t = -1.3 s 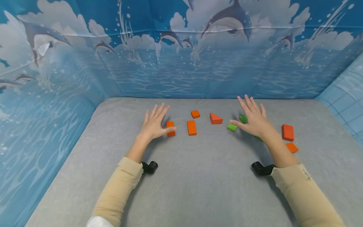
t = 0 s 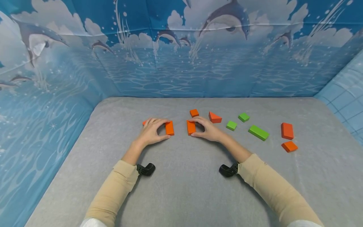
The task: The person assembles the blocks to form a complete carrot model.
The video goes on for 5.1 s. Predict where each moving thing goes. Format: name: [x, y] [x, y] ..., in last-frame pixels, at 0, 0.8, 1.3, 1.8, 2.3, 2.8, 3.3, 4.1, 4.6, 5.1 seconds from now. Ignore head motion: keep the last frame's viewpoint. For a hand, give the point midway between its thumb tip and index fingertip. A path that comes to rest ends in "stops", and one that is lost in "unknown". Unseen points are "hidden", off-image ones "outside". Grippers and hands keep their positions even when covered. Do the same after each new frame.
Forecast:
orange rectangular block: [191, 128] [215, 136] stops
orange rectangular block: [170, 128] [170, 129] [193, 133] [207, 136] stops
light orange rectangular block: [145, 124] [145, 124] [145, 124] [145, 124] [145, 124] [145, 124] [151, 129] [192, 136] [200, 139] [200, 137]
left hand: [176, 129] [176, 129] [199, 133] [213, 136] [209, 131] [167, 123] [157, 127] [198, 133] [206, 137] unknown
right hand: [196, 128] [219, 136] stops

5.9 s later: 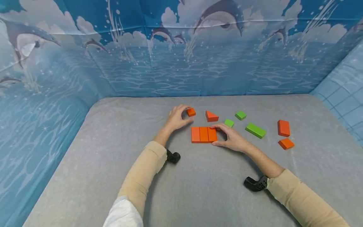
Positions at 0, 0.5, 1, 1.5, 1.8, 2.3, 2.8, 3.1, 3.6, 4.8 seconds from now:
small orange square block: [191, 112] [192, 112] [197, 116] [201, 139] [201, 144] stops
left hand: [198, 113] [198, 112] [203, 116] [207, 139] [207, 144] [206, 147] [206, 147] [205, 144] [201, 135] unknown

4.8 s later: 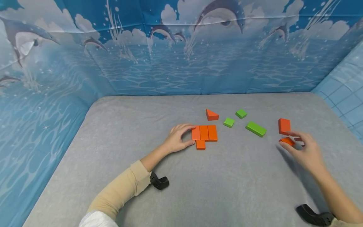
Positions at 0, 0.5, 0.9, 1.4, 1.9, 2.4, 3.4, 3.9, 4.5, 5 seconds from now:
small orange square block: [287, 142] [288, 142] [286, 139] [242, 133] [215, 142] [210, 145] stops
right hand: [290, 138] [294, 144] [292, 141] [250, 135] [223, 142] [217, 145] [243, 125] [285, 120] [293, 130] [292, 127]

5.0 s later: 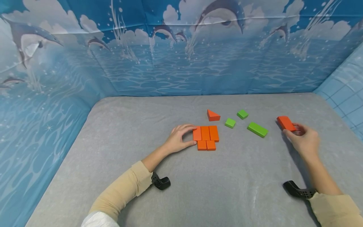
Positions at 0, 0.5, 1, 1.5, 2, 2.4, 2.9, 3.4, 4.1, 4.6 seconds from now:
red-orange long block: [286, 124] [239, 129] [210, 154] [208, 154] [207, 154] stops
orange triangular block: [213, 116] [213, 116] [213, 116] [213, 116] [213, 116] [213, 116] [213, 116] [213, 115] [210, 121] [207, 156]
right hand: [294, 127] [249, 131] [220, 154] [217, 156] [217, 156] [217, 155] [220, 116] [216, 115] [213, 123] [212, 158]

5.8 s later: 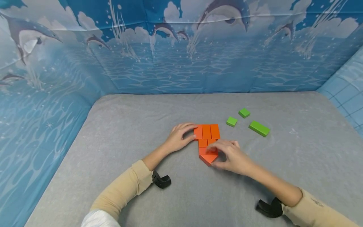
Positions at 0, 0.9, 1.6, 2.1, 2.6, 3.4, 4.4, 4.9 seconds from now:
long green block: [259, 129] [259, 128] [252, 120] [214, 115] [206, 120] stops
right hand: [215, 156] [268, 128] [259, 120] [222, 116] [215, 119] [214, 120] [239, 117] [238, 123]

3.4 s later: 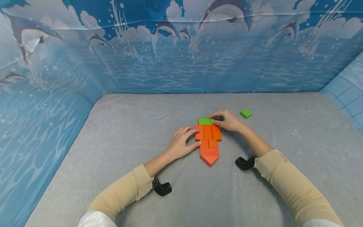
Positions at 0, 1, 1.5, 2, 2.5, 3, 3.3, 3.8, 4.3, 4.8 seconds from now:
small green square block: [233, 121] [233, 121] [232, 124] [229, 119] [218, 114] [216, 115] stops
right hand: [216, 120] [240, 116] [239, 122] [236, 118] [226, 114] [224, 115] [224, 116] [236, 108] [254, 111] [253, 111]

